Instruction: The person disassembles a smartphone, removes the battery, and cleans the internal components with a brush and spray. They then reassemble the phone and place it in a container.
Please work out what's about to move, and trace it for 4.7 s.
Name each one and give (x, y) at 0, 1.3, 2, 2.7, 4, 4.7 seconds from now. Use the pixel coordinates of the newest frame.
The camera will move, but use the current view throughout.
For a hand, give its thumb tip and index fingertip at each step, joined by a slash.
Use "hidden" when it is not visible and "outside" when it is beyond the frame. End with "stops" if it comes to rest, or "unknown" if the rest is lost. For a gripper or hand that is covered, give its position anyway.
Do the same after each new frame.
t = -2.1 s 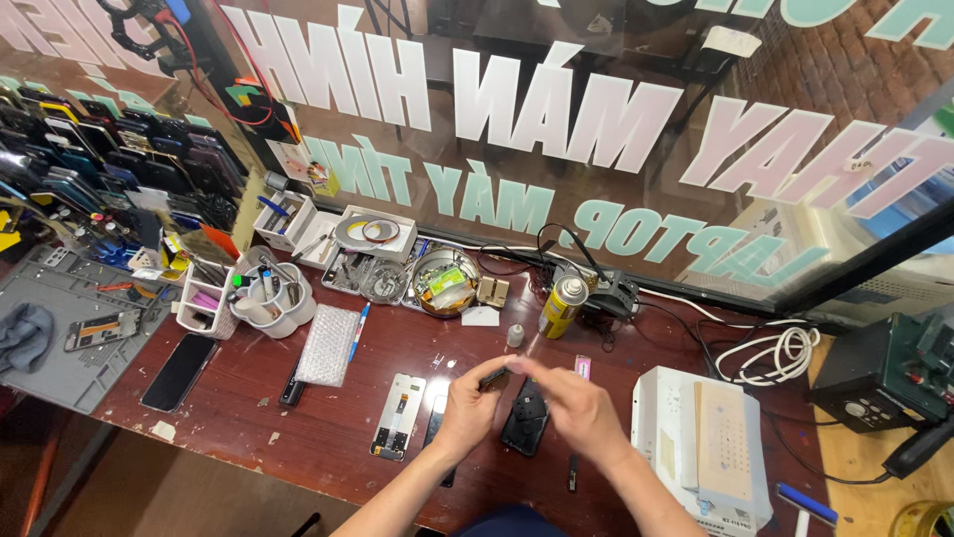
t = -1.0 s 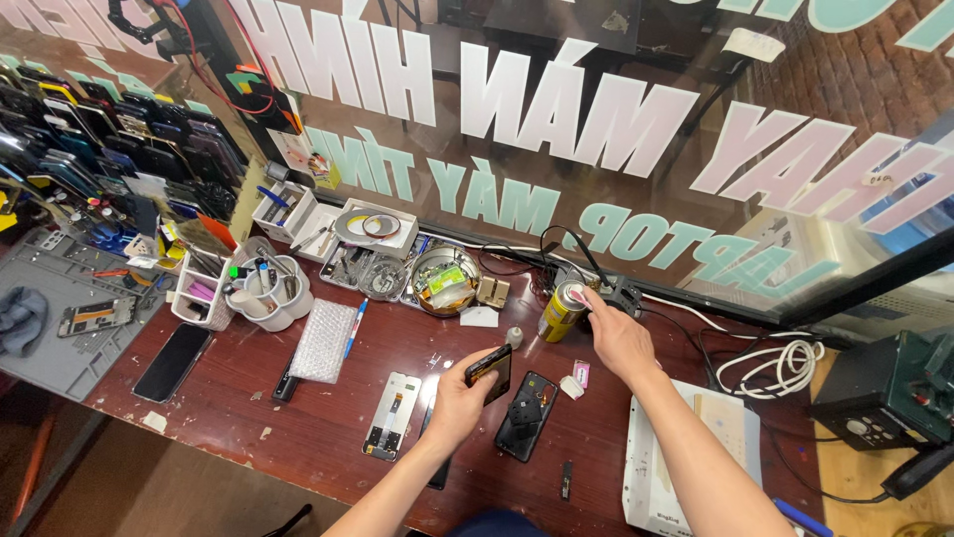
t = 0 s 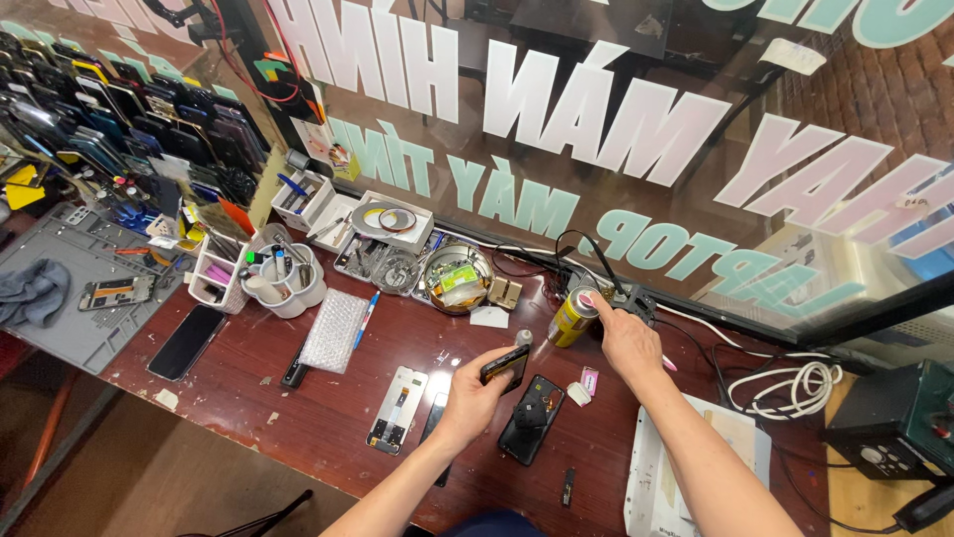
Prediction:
black smartphone with back removed: (507, 368) (505, 371) (505, 358) (512, 353) (543, 376) (543, 369)
white and pink toothbrush: (622, 328) (616, 345) (583, 404) (581, 411) (582, 391) (593, 385)
left hand: (511, 374)/(519, 349) (499, 353)/(499, 334) (475, 335)/(486, 324) (481, 337)/(493, 333) (534, 363)/(540, 342) (536, 350)/(544, 336)
right hand: (608, 322)/(595, 295) (606, 347)/(603, 316) (590, 371)/(567, 365) (562, 390)/(562, 379) (546, 392)/(557, 376) (563, 381)/(559, 370)

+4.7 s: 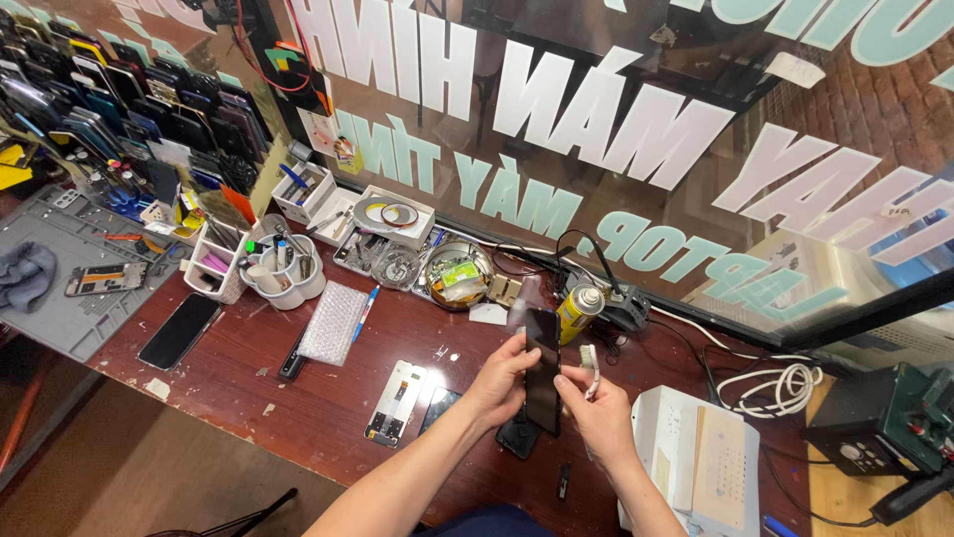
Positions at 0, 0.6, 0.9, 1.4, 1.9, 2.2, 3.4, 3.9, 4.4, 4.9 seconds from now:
white and pink toothbrush: (592, 388) (581, 407) (580, 404) (576, 406) (589, 395) (588, 391) (585, 374) stops
left hand: (537, 351)/(545, 337) (527, 344)/(534, 327) (526, 343)/(532, 327) (523, 345)/(534, 330) (524, 369)/(545, 325) (530, 382)/(545, 320) (534, 387)/(528, 327) (536, 386)/(526, 323) (536, 386)/(524, 323) (532, 371)/(529, 323)
right hand: (562, 382)/(558, 372) (562, 409)/(567, 374) (555, 402)/(560, 379) (544, 403)/(547, 385) (559, 387)/(558, 374) (558, 383)/(556, 370) (556, 370)/(556, 358) stops

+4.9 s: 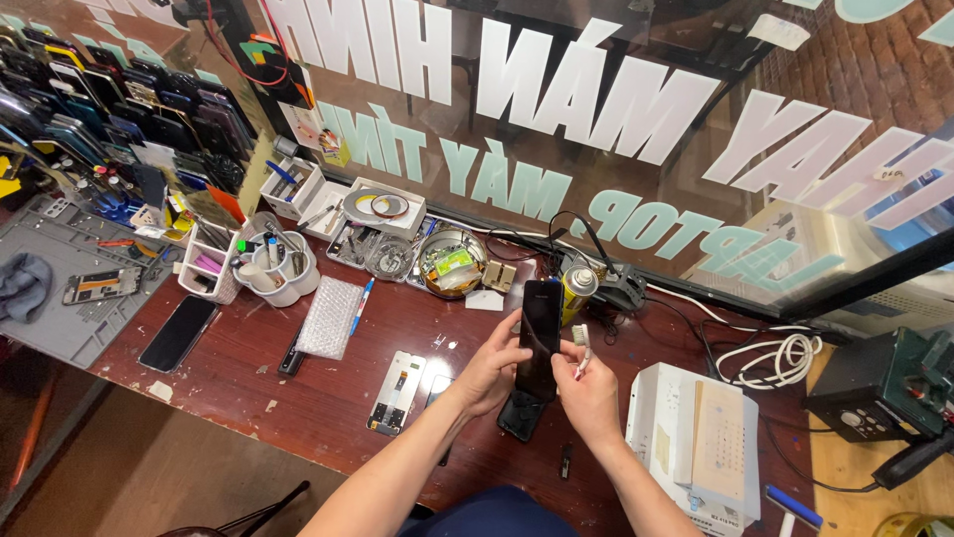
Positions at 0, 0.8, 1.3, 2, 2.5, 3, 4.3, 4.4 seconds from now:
black smartphone with back removed: (540, 340) (534, 344) (516, 358) (529, 367) (532, 368) (522, 357) (316, 361) (297, 353)
white and pink toothbrush: (583, 362) (571, 368) (595, 380) (575, 447) (575, 447) (575, 447) hidden hidden
left hand: (529, 358)/(525, 309) (522, 339)/(536, 326) (495, 327)/(542, 343) (506, 334)/(553, 352) (514, 340)/(556, 352) (494, 327)/(541, 339) (310, 365)/(318, 347) (291, 364)/(302, 346)
right hand: (555, 357)/(552, 346) (544, 362)/(549, 350) (578, 362)/(586, 358) (566, 358)/(572, 332) (556, 358)/(560, 332) (550, 352)/(558, 327) (342, 377)/(343, 375) (322, 370)/(322, 367)

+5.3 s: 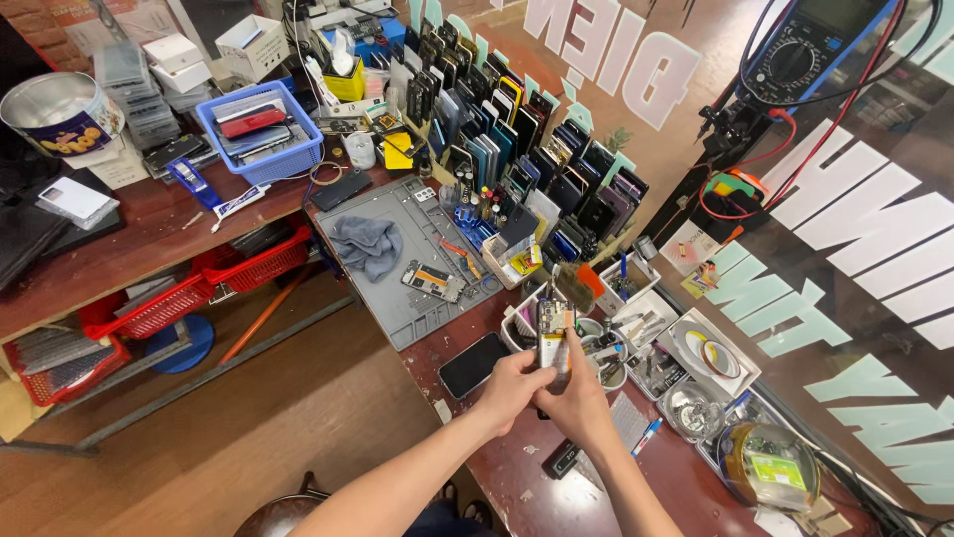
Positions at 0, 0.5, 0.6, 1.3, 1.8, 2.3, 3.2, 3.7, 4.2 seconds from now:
black smartphone with back removed: (555, 340) (462, 245) (444, 220) (387, 135) (395, 126) (391, 115) (391, 79) (360, 65) (405, 109)
black charging cable: hidden hidden hidden (323, 168) (337, 170) (355, 179) (371, 141) (352, 115) (346, 102)
left hand: (552, 372)/(560, 365) (441, 237)/(462, 249) (421, 214)/(441, 230) (322, 181)/(316, 180) (329, 182)/(331, 183) (363, 169)/(365, 174) (358, 137)/(361, 150) (362, 80)/(367, 89) (355, 96)/(357, 105)
right hand: (533, 390)/(574, 319) (443, 265)/(467, 224) (426, 242)/(448, 207) (379, 146)/(384, 134) (387, 135)/(395, 122) (382, 123)/(390, 115) (389, 77)/(388, 76) (352, 68)/(358, 65) (404, 101)/(406, 106)

